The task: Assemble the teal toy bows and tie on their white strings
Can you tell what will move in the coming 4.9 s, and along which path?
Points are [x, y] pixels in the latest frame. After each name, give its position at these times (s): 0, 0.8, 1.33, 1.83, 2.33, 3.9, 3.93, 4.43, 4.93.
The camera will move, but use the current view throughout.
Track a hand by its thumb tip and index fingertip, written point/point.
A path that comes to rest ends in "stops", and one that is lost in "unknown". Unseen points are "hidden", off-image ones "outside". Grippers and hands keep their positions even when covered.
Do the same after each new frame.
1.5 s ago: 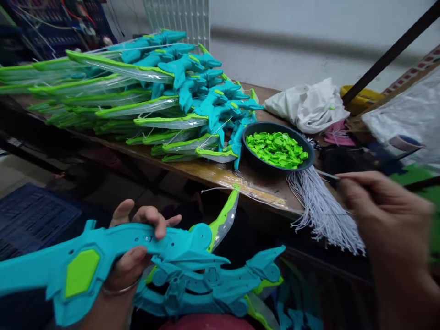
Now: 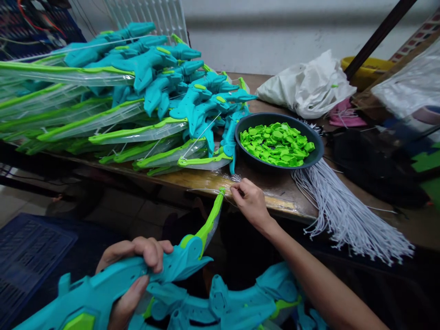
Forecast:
teal toy bow with green limbs: [86, 310] [103, 302] [143, 271] [146, 282] outside hidden hidden hidden hidden
white bow string: [227, 191] [222, 206] [205, 215] [181, 229] [136, 253] hidden hidden hidden hidden
left hand: [148, 271]/[135, 245] [148, 318]/[123, 223] outside outside unknown
right hand: [232, 187]/[230, 192] [221, 194]/[232, 201] unknown

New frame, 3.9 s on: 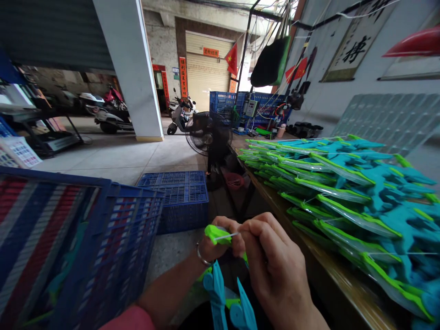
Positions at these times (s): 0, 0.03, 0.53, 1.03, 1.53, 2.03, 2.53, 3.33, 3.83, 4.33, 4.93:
teal toy bow with green limbs: [230, 249] [230, 249] [225, 243] [241, 262] [268, 292] [278, 290] [281, 280] [280, 276] [276, 274] stops
white bow string: [228, 237] [228, 236] [229, 237] [242, 232] [273, 230] [287, 227] [290, 225] [277, 217] [281, 220] stops
right hand: [248, 232]/[240, 245] [248, 232]/[240, 245] [245, 232]/[236, 242] [250, 229]/[240, 212] [290, 241]/[277, 236] [302, 224]/[299, 223] [298, 227]/[300, 229] [283, 218]/[285, 227] [282, 223]/[286, 233] [292, 230]/[284, 244] [285, 221]/[285, 231]

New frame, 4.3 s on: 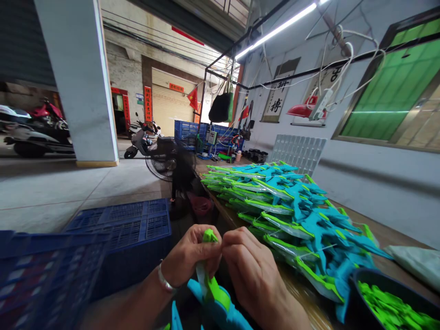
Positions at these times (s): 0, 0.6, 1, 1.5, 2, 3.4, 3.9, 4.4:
teal toy bow with green limbs: [221, 305] [219, 304] [216, 303] [218, 302] [220, 306] [279, 161] hidden hidden
white bow string: [221, 244] [221, 245] [220, 242] [226, 244] [222, 242] [233, 139] hidden hidden
left hand: [221, 245]/[217, 252] [220, 246]/[218, 250] [220, 240]/[217, 250] [221, 236]/[217, 244] [223, 237]/[219, 246] [201, 134]/[206, 135] unknown
right hand: [230, 253]/[223, 269] [225, 245]/[225, 255] [227, 249]/[219, 248] [237, 244]/[234, 250] [226, 244]/[221, 246] unknown

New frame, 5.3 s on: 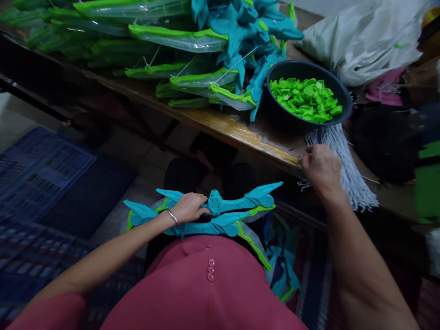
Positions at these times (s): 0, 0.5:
teal toy bow with green limbs: [216, 203] [214, 184]
left hand: [209, 209]/[205, 207] [209, 192]/[204, 189]

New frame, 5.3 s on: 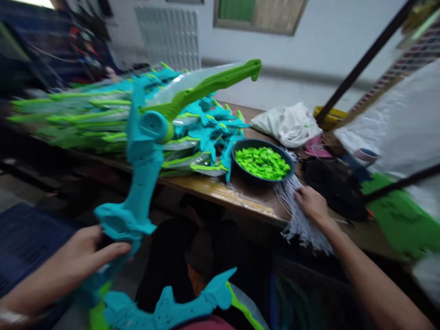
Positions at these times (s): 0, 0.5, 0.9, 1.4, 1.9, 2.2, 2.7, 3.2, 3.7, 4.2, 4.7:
teal toy bow with green limbs: hidden [153, 200] [148, 189] [155, 212] [169, 227] [175, 228] [185, 234] [186, 234] [186, 233] [185, 243] [183, 236]
small green plastic cap: hidden hidden [253, 167] [219, 170] [176, 229] [194, 228] [186, 243] [185, 248] [186, 242] [186, 250] [182, 247]
right hand: [295, 190]/[295, 195] [269, 166]/[269, 167] [246, 159]/[250, 162] [222, 172]/[224, 165] [179, 233]/[180, 226] [193, 235]/[196, 232] [188, 251]/[183, 239] [187, 256]/[185, 235] [187, 249]/[186, 235] [185, 245]/[186, 224] [182, 241]/[184, 225]

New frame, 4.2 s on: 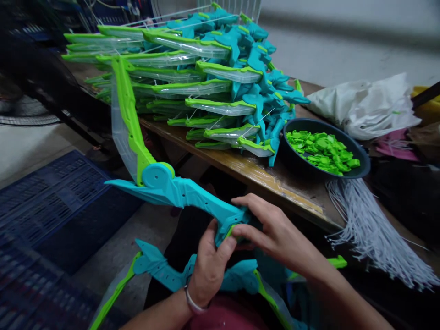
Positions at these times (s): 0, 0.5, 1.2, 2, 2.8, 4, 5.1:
teal toy bow with green limbs: [230, 223] [226, 214] [236, 218] [223, 216] [247, 213] [252, 224] [252, 216]
small green plastic cap: [232, 231] [226, 226] [237, 234] [224, 215] hidden hidden hidden
left hand: [232, 233]/[233, 219] [230, 225]/[227, 213] [226, 230]/[228, 206] [208, 206]/[225, 209] [251, 222]/[249, 215] [263, 239]/[259, 219] [255, 225]/[253, 214]
right hand: [235, 227]/[235, 204] [229, 221]/[232, 204] [239, 230]/[237, 206] [308, 155]/[312, 154] [268, 225]/[263, 229] [261, 233]/[260, 203] [255, 220]/[261, 206]

